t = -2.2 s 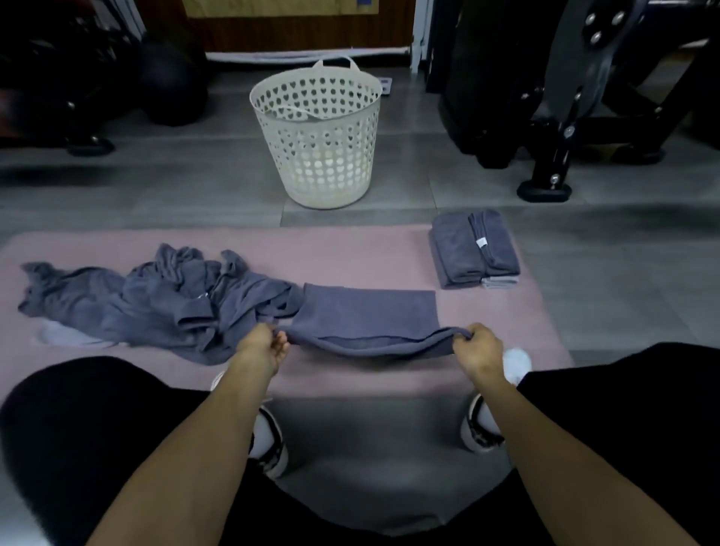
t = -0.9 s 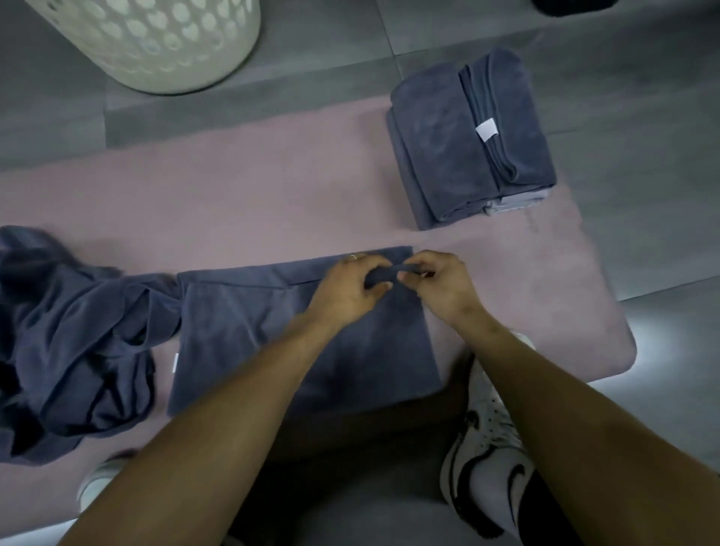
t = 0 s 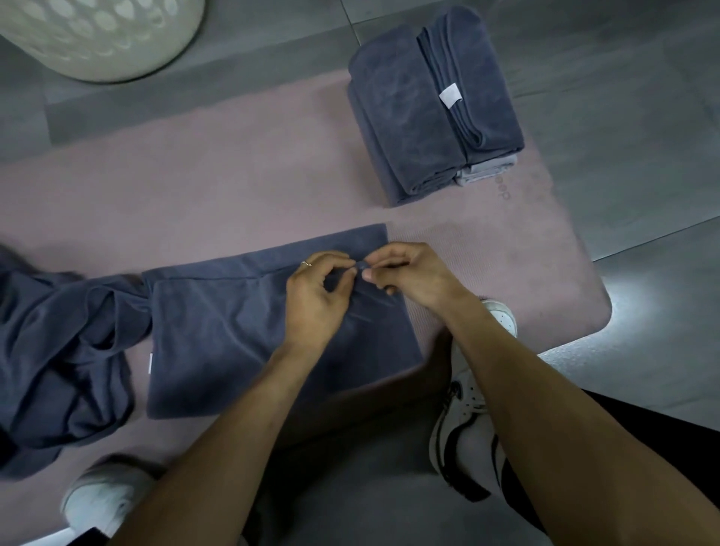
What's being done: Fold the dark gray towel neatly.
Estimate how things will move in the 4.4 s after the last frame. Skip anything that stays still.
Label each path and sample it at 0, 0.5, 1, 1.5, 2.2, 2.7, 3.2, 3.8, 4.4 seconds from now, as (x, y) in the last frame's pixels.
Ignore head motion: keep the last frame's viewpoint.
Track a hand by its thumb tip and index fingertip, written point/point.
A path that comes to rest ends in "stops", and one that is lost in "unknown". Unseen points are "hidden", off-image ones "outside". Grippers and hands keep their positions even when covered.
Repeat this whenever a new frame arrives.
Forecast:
dark gray towel: (279, 326) (278, 325) (279, 324) (292, 324) (309, 319) (282, 350) (272, 353) (269, 384) outside
left hand: (349, 271)/(352, 263) (355, 278)/(355, 269) (362, 260)/(362, 256) (363, 237)/(362, 238) (368, 231)/(367, 225) (260, 291)/(260, 286) (249, 310)/(257, 297) (60, 231)/(48, 236) unknown
right hand: (365, 277)/(364, 265) (369, 262)/(370, 257) (381, 257)/(373, 253) (418, 259)/(406, 248) (424, 275)/(414, 276) (392, 332)/(392, 338) (388, 342)/(393, 358) (451, 267)/(391, 259) unknown

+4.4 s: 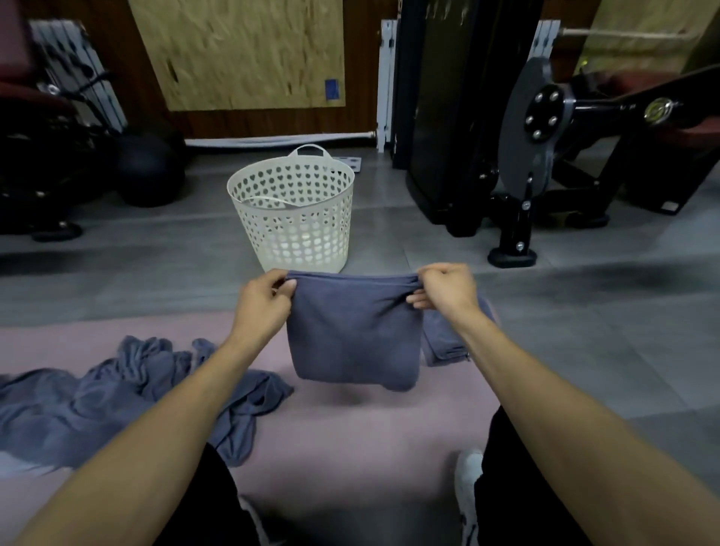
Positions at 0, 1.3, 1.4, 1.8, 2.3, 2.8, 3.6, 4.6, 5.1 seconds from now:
dark gray towel: (354, 330) (362, 350) (360, 309) (370, 328) (376, 454) (372, 449) stops
left hand: (288, 281)/(298, 282) (306, 293)/(308, 295) (306, 273)/(311, 272) (311, 360)/(318, 358) (327, 492)/(324, 497) (326, 428)/(326, 432) (325, 409)/(319, 404) (349, 461)/(343, 431) (332, 509)/(347, 468)
right hand: (427, 278)/(413, 278) (416, 286)/(411, 287) (418, 270)/(416, 267) (421, 349)/(417, 345) (437, 476)/(444, 485) (413, 421)/(413, 425) (403, 398)/(407, 393) (384, 445)/(390, 422) (398, 513)/(393, 460)

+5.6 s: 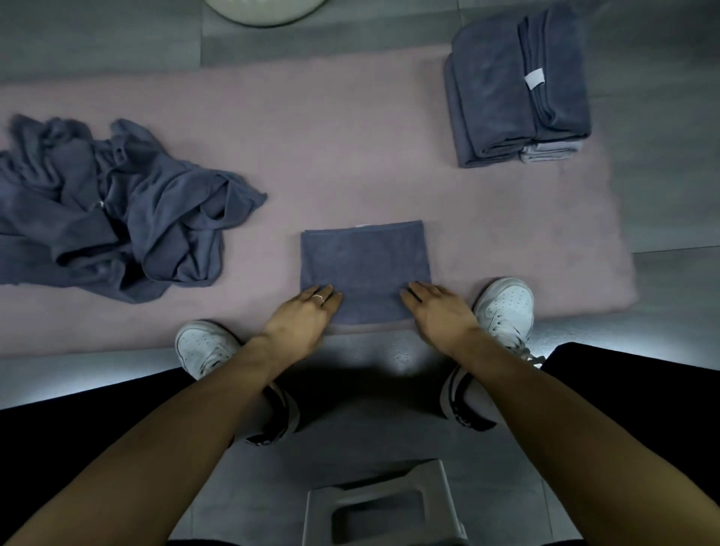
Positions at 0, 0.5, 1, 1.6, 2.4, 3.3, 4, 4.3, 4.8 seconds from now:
dark gray towel: (366, 274) (365, 280) (371, 283) (379, 283) (403, 263) (632, 82) (578, 50) (569, 49) (584, 54)
left hand: (321, 319)/(341, 284) (305, 277)/(308, 262) (368, 289)/(357, 257) (370, 284)/(369, 246) (371, 276)/(367, 245) (511, 63)/outside (498, 110)/(506, 41) (500, 108)/(507, 40) (561, 25)/outside
right hand: (417, 313)/(401, 284) (418, 262)/(427, 260) (390, 279)/(390, 256) (403, 280)/(405, 253) (442, 266)/(442, 226) (645, 67)/(658, 54) (552, 73)/(562, 61) (570, 57)/(571, 62) (562, 91)/(569, 79)

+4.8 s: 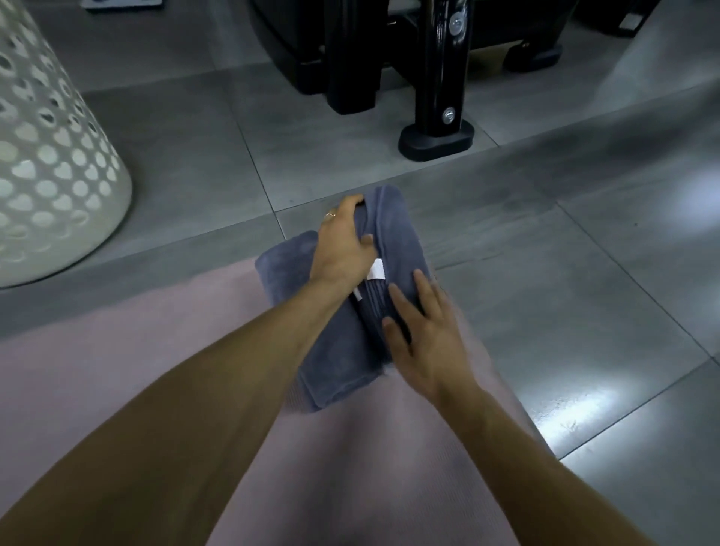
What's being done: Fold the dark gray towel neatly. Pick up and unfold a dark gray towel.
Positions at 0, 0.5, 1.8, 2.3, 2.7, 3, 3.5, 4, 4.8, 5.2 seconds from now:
dark gray towel: (399, 261) (394, 271) (385, 260) stops
left hand: (363, 238)/(361, 204) (362, 268)/(378, 222) unknown
right hand: (389, 316)/(396, 288) (400, 332)/(398, 300) unknown

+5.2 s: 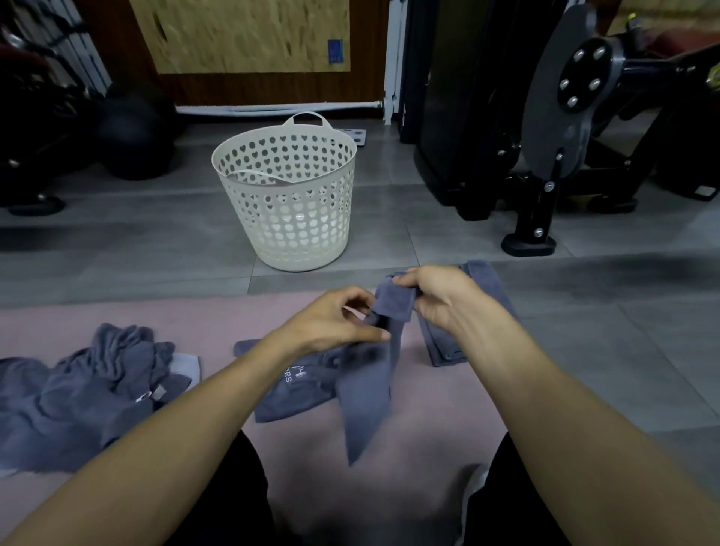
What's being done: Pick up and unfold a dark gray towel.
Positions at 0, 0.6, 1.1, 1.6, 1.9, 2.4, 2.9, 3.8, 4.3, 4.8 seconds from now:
dark gray towel: (360, 366) (348, 350) (361, 348) (350, 347) (354, 338) (351, 318) (346, 329) (311, 191) (315, 77) (350, 115)
left hand: (387, 338)/(378, 313) (358, 276)/(369, 278) (371, 321)/(364, 319) (361, 293)/(374, 288) (353, 319)/(349, 311) (339, 266)/(344, 260) (314, 262)/(321, 263) outside unknown
right hand: (394, 285)/(393, 279) (393, 280)/(382, 269) (405, 260)/(393, 259) (374, 301)/(373, 286) (403, 267)/(395, 272) (418, 280)/(411, 243) (405, 274)/(406, 247) outside unknown

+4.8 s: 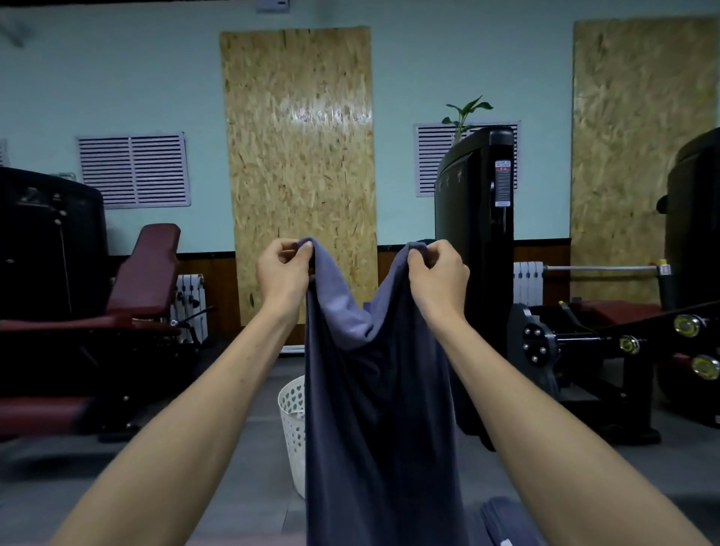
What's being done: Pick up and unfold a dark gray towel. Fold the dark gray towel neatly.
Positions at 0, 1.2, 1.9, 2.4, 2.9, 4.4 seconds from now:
dark gray towel: (377, 394) (355, 364) outside outside outside outside
left hand: (307, 242)/(308, 248) (300, 261)/(302, 261) (333, 382)/(329, 386) outside outside outside
right hand: (418, 250)/(419, 261) (401, 265)/(403, 272) (409, 381)/(409, 385) outside outside outside

